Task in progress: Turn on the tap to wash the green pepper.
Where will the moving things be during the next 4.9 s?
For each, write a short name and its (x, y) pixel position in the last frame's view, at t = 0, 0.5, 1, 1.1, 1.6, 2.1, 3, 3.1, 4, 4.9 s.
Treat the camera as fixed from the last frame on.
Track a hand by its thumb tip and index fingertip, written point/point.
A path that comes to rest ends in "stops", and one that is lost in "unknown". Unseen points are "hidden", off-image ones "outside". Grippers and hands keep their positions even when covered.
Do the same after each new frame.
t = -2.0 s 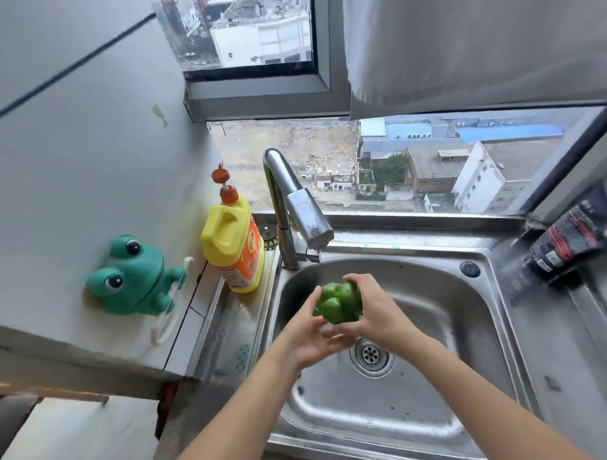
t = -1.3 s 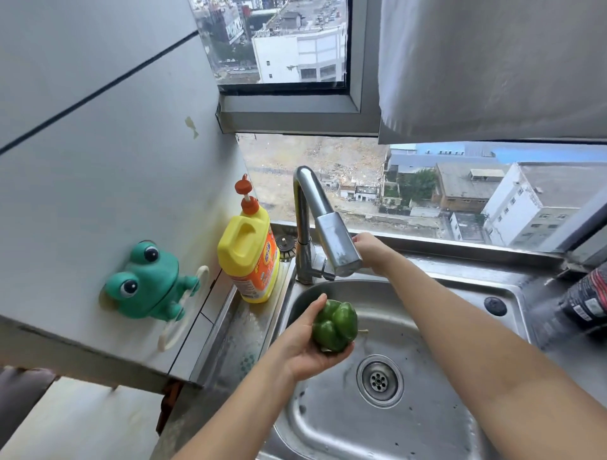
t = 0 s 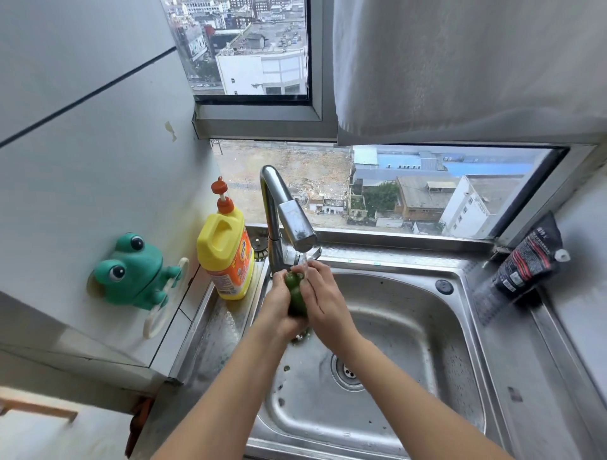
green bell pepper: (296, 293) (310, 288) (318, 289) (320, 283) (305, 274) (296, 270) (292, 278) (292, 283) (303, 275) (321, 302)
left hand: (291, 268)/(312, 274) (307, 263)/(318, 263) (303, 262)/(321, 269) (310, 251)/(319, 257) (298, 252)/(322, 261) (292, 252)/(296, 249) (274, 262)/(292, 261) (281, 264)/(301, 265) (292, 255)/(315, 282) (315, 274)/(344, 313)
right hand: (302, 279)/(294, 276) (306, 259)/(300, 268) (313, 258)/(312, 270) (314, 249)/(307, 262) (303, 254)/(297, 249) (306, 252)/(297, 264) (285, 277)/(281, 264) (286, 276)/(284, 259) (290, 262)/(296, 260) (300, 272)/(301, 285)

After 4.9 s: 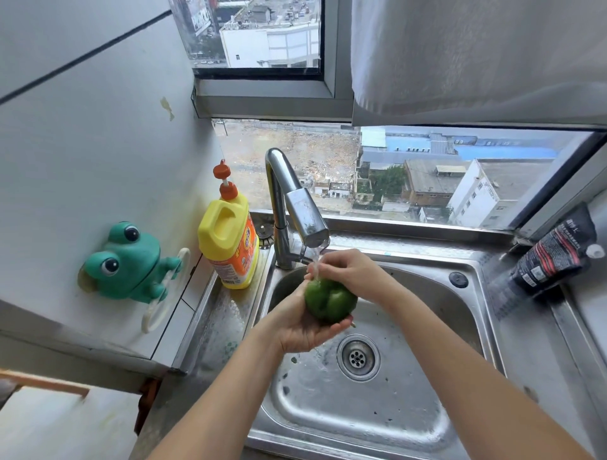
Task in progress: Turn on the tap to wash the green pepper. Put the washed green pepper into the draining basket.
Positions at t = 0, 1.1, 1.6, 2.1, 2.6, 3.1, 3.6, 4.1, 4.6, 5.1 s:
green bell pepper: (330, 298) (307, 297) (296, 296) (296, 285) (337, 328) (408, 367) outside hidden hidden hidden
left hand: (323, 267)/(354, 309) (319, 327)/(310, 278) (294, 283)/(318, 295) (286, 270)/(318, 287) (348, 333)/(329, 309) (363, 336)/(359, 329) (400, 418)/(408, 388) outside outside outside
right hand: (308, 266)/(309, 278) (315, 252)/(307, 242) unknown

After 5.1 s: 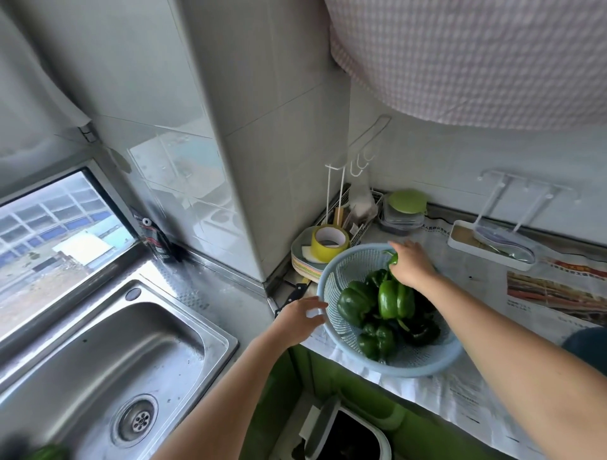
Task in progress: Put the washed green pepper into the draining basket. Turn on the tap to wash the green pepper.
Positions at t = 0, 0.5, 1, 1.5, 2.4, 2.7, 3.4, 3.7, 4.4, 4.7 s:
green bell pepper: (47, 453) (47, 453) (47, 453) (47, 453) outside outside outside outside outside outside
left hand: (325, 315)/(330, 302) (256, 300)/(259, 298) (74, 424)/(68, 421) outside outside outside outside outside outside outside
right hand: (390, 261)/(390, 238) (267, 239)/(282, 254) (129, 355)/(122, 351) (52, 434)/(49, 427) outside/(25, 447) outside outside outside outside outside

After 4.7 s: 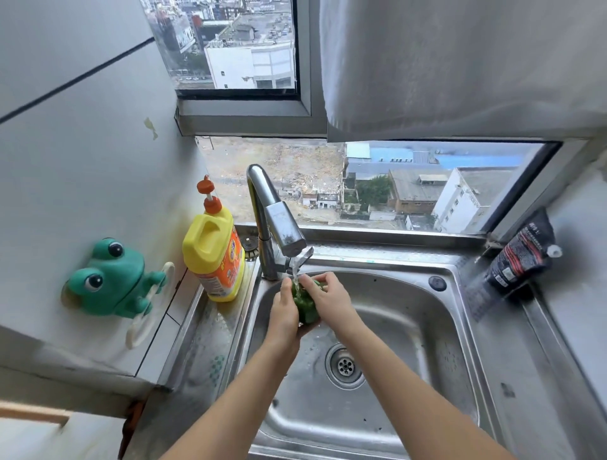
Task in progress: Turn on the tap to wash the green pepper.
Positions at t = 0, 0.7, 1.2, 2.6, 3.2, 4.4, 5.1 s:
green bell pepper: (306, 301) (299, 284) (301, 282) (300, 294) (296, 287) (292, 271) (293, 285)
left hand: (289, 280)/(308, 285) (280, 264)/(300, 270) (283, 257)/(300, 266) (295, 264)/(313, 272) (302, 267)/(297, 265) (280, 261)/(291, 257) (293, 263)/(309, 272)
right hand: (302, 275)/(307, 282) (293, 267)/(300, 259) (299, 280)/(296, 255) (303, 255)/(298, 279) (306, 263)/(293, 276) (288, 256)/(287, 254) (284, 298)/(288, 258)

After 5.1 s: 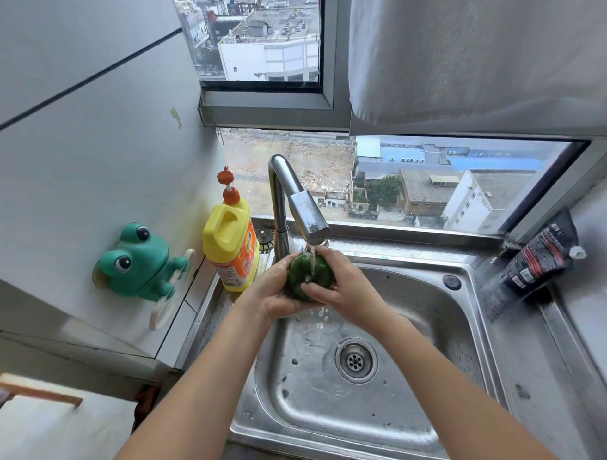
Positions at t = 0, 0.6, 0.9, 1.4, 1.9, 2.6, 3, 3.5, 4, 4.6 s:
green bell pepper: (309, 276) (316, 272) (310, 274) (311, 280) (309, 283) (316, 295) (309, 300) (311, 298) (298, 295) (290, 290)
chrome tap lever: (319, 248) (319, 248) (319, 248) (319, 248) (319, 248) (319, 248) (307, 252) (307, 241) (301, 246) (304, 252)
left hand: (309, 255)/(325, 264) (300, 251)/(320, 253) (295, 250)/(313, 254) (303, 247)/(317, 263) (299, 258)/(325, 278) (334, 320)/(320, 277) (329, 322)/(313, 281) (324, 310)/(309, 282) (314, 307)/(297, 276) (309, 296)/(286, 271)
right hand: (301, 288)/(305, 249) (312, 269)/(310, 258) (309, 268)/(300, 254) (312, 275)/(308, 260) (310, 268)/(306, 255) (329, 258)/(322, 247) (311, 264)/(315, 244) (309, 245)/(311, 242) (303, 242)/(304, 234) (304, 248)/(311, 234)

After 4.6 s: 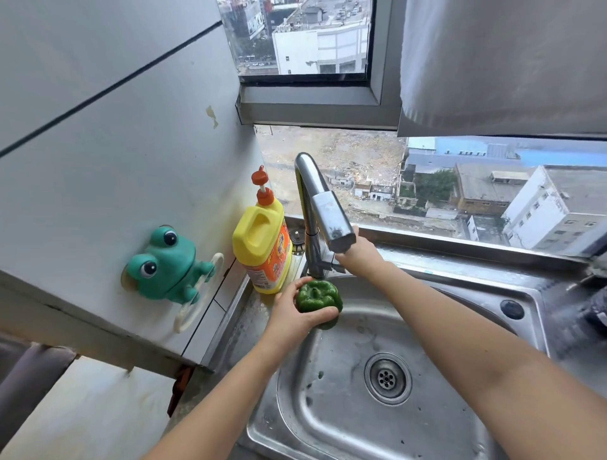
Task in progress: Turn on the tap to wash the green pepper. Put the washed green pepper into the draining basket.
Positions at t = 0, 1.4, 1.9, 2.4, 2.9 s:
green bell pepper: (319, 303) (525, 427) outside hidden hidden
left hand: (339, 313)/(316, 281) (438, 445)/(449, 367) outside unknown
right hand: (339, 254)/(348, 239) outside/(537, 396) outside unknown

